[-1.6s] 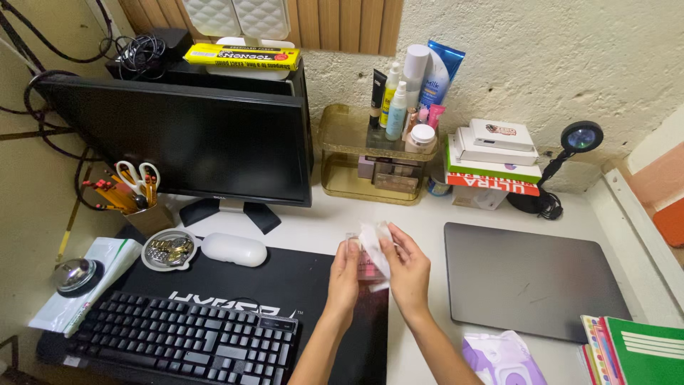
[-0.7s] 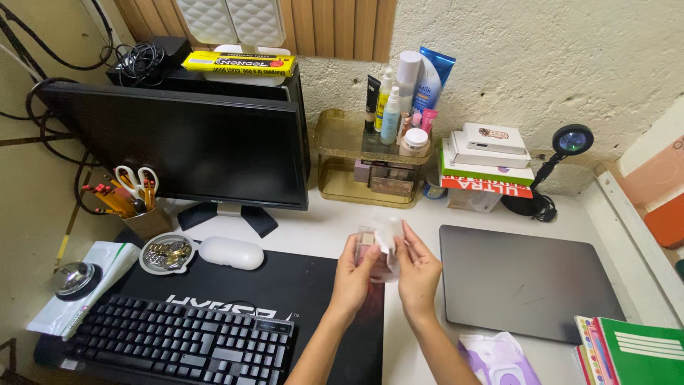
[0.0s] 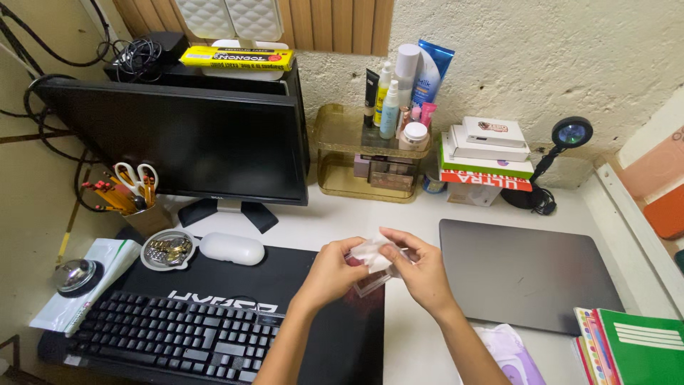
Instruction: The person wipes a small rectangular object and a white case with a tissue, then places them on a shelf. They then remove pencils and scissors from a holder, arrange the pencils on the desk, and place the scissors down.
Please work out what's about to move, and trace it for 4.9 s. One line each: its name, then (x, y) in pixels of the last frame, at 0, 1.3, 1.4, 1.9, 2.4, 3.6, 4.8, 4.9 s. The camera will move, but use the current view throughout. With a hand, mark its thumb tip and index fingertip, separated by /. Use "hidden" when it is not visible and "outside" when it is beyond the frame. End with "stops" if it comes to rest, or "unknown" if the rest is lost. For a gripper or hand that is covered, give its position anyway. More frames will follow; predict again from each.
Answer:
small clear makeup palette: (370, 273) (375, 265) (373, 259) (370, 252) (374, 266) hidden (381, 256) (383, 261)
white tissue: (372, 253) (375, 261) (378, 258) (395, 268) (389, 256) (374, 261) (398, 256) (396, 257)
left hand: (366, 269)/(371, 254) (361, 269)/(368, 245) (363, 265)/(366, 248) (372, 259)/(368, 237) (382, 270)/(381, 261) (366, 269)/(370, 262) (384, 260)/(379, 248) (384, 264)/(381, 256)
right hand: (385, 252)/(383, 235) (390, 254)/(385, 240) (394, 253)/(388, 239) (404, 248)/(402, 239) (399, 251)/(398, 240) (378, 278)/(364, 265) (406, 243)/(407, 230) (406, 241)/(404, 229)

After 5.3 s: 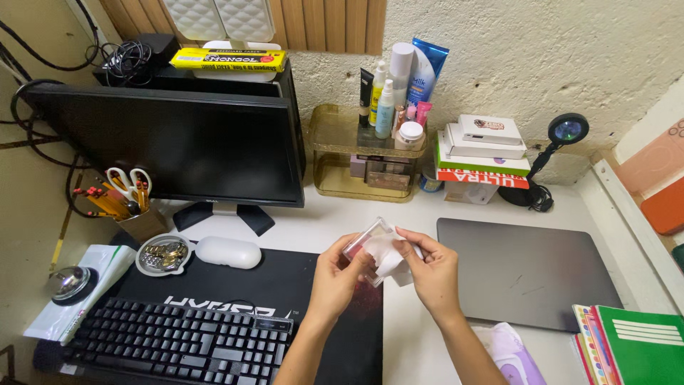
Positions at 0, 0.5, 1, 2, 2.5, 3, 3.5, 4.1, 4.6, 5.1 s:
small clear makeup palette: (372, 248) (370, 240) (374, 254) (368, 250) (366, 236) (358, 232) (364, 241) (369, 236) (352, 238) (363, 232)
white tissue: (389, 259) (391, 256) (396, 238) (397, 252) (389, 238) (381, 252) (359, 279) (359, 255) stops
left hand: (371, 250)/(372, 239) (366, 245)/(366, 235) (376, 257)/(375, 248) (372, 249)/(374, 248) (364, 237)/(370, 233) (352, 231)/(352, 223) (338, 232)/(357, 208) (342, 235)/(371, 217) (321, 233)/(349, 209) (340, 231)/(358, 213)
right hand: (398, 243)/(396, 230) (390, 251)/(396, 227) (402, 237)/(399, 222) (400, 240)/(393, 231) (394, 235)/(394, 224) (382, 254)/(388, 236) (378, 288)/(370, 271) (371, 271)/(364, 236) (373, 283)/(367, 248) (362, 276)/(360, 244)

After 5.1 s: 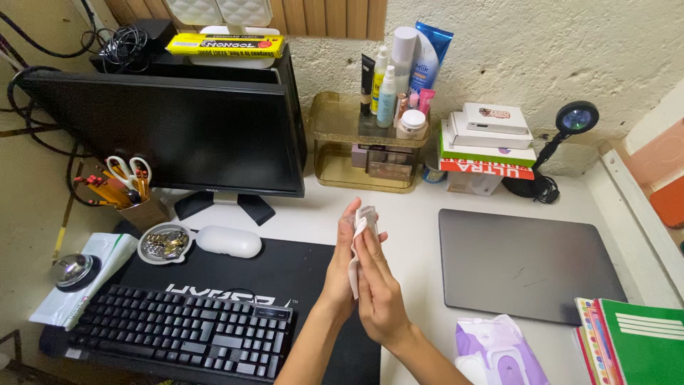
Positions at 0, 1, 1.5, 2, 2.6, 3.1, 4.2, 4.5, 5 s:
small clear makeup palette: (363, 225) (358, 229) (359, 221) (359, 236) (359, 253) (360, 254) (341, 250) (320, 258) (304, 264)
white tissue: (358, 251) (367, 241) (359, 251) (364, 272) (365, 266) (382, 264) (378, 270) (368, 273) (347, 296)
left hand: (339, 224)/(359, 205) (333, 226)/(357, 203) (335, 223)/(352, 202) (354, 239)/(384, 259) (348, 236)/(376, 246) (339, 232)/(371, 231) (317, 237)/(346, 246) (302, 251)/(322, 251) (285, 260)/(305, 261)
right hand: (362, 270)/(360, 236) (370, 259)/(374, 223) (358, 274)/(360, 236) (364, 251)/(358, 227) (350, 296)/(358, 224) (367, 291)/(381, 230) (381, 265)/(369, 255) (367, 261)/(361, 253) (342, 287)/(348, 262)

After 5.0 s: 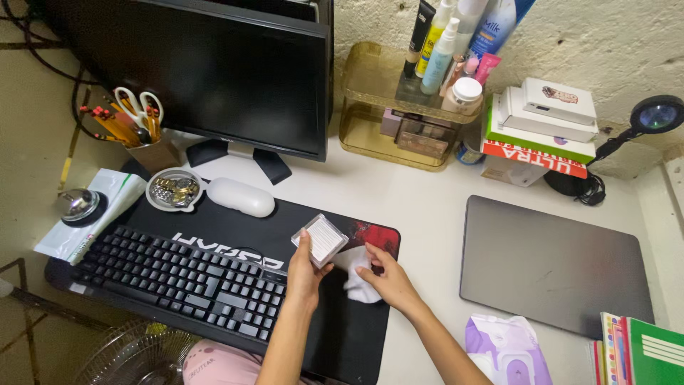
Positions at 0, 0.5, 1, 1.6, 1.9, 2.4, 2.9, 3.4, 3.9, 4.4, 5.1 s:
small clear makeup palette: (321, 240) (351, 220) (421, 209) (439, 160) (433, 149) (431, 153) stops
left hand: (302, 233)/(322, 236) (351, 226)/(349, 212) (404, 231)/(423, 193) (427, 170)/(421, 143) (423, 162)/(418, 138) (427, 165)/(416, 143) (426, 166)/(414, 144) (413, 172)/(406, 155) (389, 188)/(390, 180) (371, 209)/(375, 199) (332, 245)/(321, 241)
right hand: (358, 270)/(367, 243) (389, 240)/(384, 233) (433, 212)/(430, 206) (442, 175)/(455, 165) (436, 169)/(448, 155) (431, 175)/(439, 162) (432, 176)/(443, 158) (427, 181)/(437, 166) (415, 200)/(415, 187) (410, 224)/(406, 211) (338, 269)/(345, 268)

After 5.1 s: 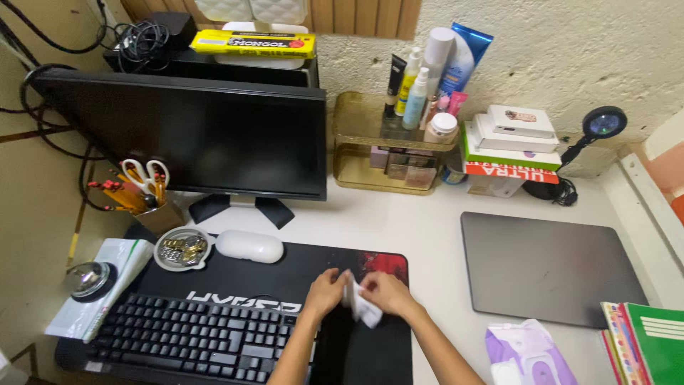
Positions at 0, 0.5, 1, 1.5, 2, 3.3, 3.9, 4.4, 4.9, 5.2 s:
white tissue: (361, 301) (312, 267) (277, 250) (325, 263) (389, 273) (392, 273) (417, 266) (393, 271) (404, 271) (409, 263)
white oval case: (249, 246) (249, 246) (249, 246) (258, 248) (339, 262) (396, 285) (394, 284) (397, 285) (392, 288) (392, 283)
left hand: (347, 271)/(335, 269) (288, 244)/(293, 254) (242, 231)/(248, 232) (245, 261)/(233, 219) (326, 278)/(315, 243) (389, 308)/(362, 259) (391, 309)/(369, 263) (385, 304)/(368, 263) (391, 313)/(369, 266) (392, 305)/(372, 263)
right hand: (358, 293)/(364, 290) (310, 257)/(309, 257) (278, 234)/(274, 237) (295, 247)/(304, 245) (380, 256)/(383, 253) (390, 289)/(385, 267) (409, 274)/(409, 254) (384, 287)/(382, 265) (397, 287)/(392, 266) (416, 271)/(416, 259)

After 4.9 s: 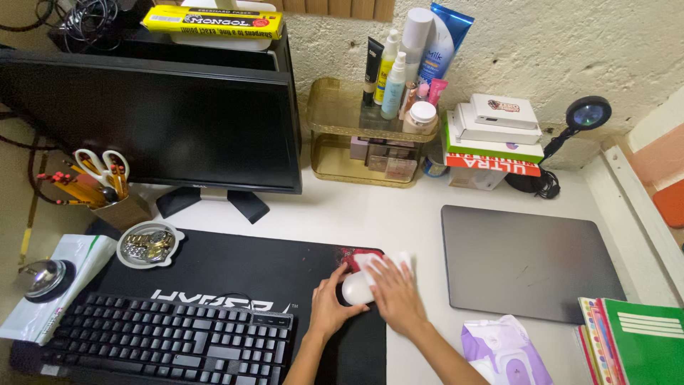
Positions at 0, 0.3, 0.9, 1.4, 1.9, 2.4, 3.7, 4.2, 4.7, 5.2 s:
white tissue: (383, 265) (388, 257) (360, 255) (347, 235) (316, 231) (318, 227) (332, 253) (388, 214) (387, 208) (373, 246)
white oval case: (370, 283) (370, 279) (333, 243) (342, 272) (313, 294) (284, 283) (320, 220) (378, 251) (367, 264) (336, 264)
left hand: (366, 311)/(343, 263) (367, 303)/(346, 260) (311, 229)/(341, 220) (324, 239)/(352, 233) (306, 253)/(314, 230) (299, 291)/(305, 239) (298, 216)/(346, 214) (359, 239)/(375, 210) (362, 247)/(371, 224) (326, 245)/(331, 237)
right hand: (372, 285)/(367, 263) (392, 267)/(393, 255) (356, 286)/(355, 254) (333, 277)/(355, 226) (333, 223)/(325, 230) (341, 214)/(325, 218) (306, 286)/(325, 243) (371, 248)/(398, 201) (390, 206)/(387, 201) (371, 235)/(368, 235)

